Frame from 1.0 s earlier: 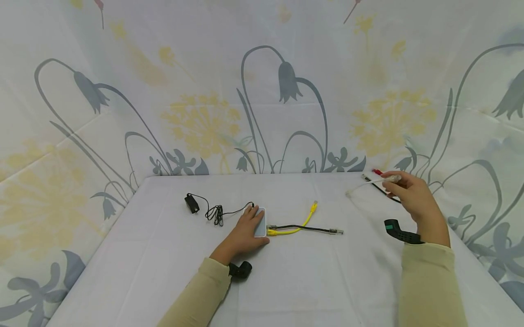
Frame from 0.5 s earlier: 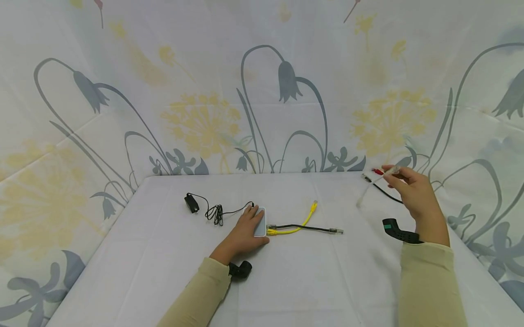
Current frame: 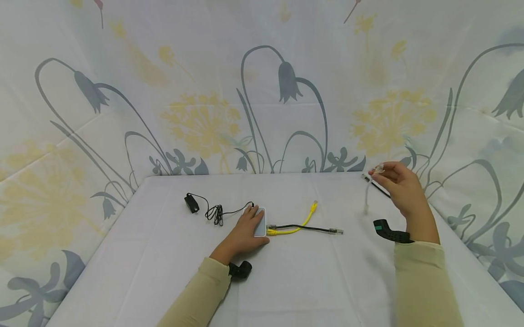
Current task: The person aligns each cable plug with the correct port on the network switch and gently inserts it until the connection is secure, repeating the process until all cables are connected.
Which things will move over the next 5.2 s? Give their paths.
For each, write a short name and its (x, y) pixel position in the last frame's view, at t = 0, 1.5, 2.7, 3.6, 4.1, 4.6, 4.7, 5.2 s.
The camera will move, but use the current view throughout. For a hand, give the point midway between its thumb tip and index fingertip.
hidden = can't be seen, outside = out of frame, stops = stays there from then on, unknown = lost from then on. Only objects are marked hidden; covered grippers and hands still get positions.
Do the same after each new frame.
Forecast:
white ethernet cable: (369, 185) (344, 210) (329, 214) (324, 216) (321, 217) stops
right hand: (373, 172) (304, 195) (293, 208) (286, 215) (283, 218) stops

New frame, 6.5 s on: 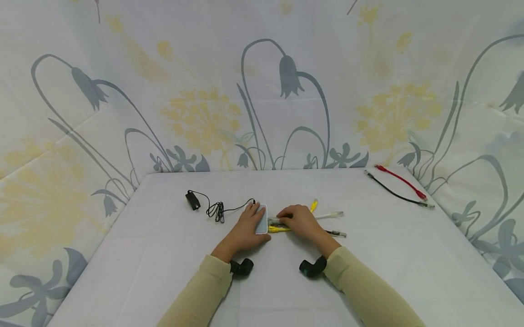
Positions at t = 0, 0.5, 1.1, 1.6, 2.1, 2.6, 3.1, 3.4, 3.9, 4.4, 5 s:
right hand: (280, 217) (279, 217) (279, 218) (278, 218) (278, 218) (278, 218) (282, 216) (288, 211) (297, 203) (305, 197) (317, 192)

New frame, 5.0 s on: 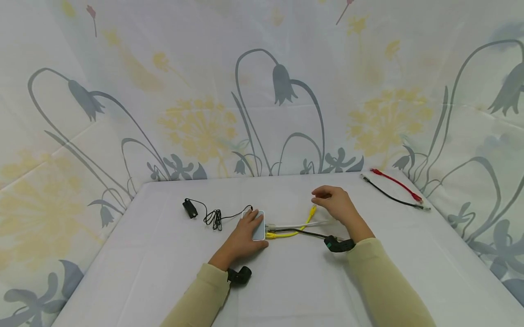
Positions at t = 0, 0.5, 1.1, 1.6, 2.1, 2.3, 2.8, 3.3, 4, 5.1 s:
right hand: (314, 196) (323, 193) (334, 189) (345, 186) (353, 185) (357, 184) (369, 184) (380, 186) (395, 192) (409, 199)

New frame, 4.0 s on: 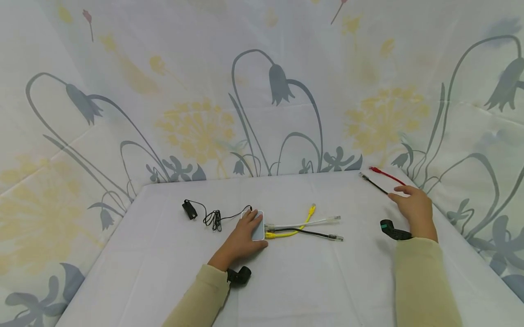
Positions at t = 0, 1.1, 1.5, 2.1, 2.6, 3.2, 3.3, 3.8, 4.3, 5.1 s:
black ethernet cable: (385, 192) (385, 192) (385, 192) (385, 192) (394, 196) (393, 198) (392, 198) (394, 201) (391, 197) (380, 187)
right hand: (393, 190) (408, 197) (408, 200) (409, 204) (410, 206) (417, 207) (416, 208) (415, 206) (412, 200) (396, 185)

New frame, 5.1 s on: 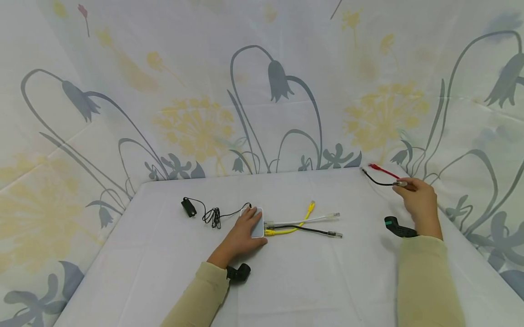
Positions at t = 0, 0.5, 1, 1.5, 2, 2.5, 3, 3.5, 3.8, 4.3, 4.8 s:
black ethernet cable: (381, 183) (374, 182) (371, 181) (367, 181) (362, 177) (353, 177) (339, 181) (342, 187) (336, 189) (329, 193) (321, 199)
right hand: (395, 182) (386, 180) (380, 176) (373, 175) (364, 175) (353, 177) (339, 181) (331, 184) (325, 187) (316, 193) (308, 197)

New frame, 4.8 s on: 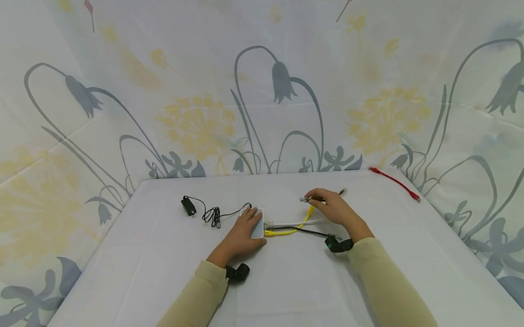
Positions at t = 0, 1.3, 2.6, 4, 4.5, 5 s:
black ethernet cable: (322, 201) (326, 204) (313, 208) (311, 213) stops
right hand: (308, 199) (295, 207) (281, 212) (278, 217) stops

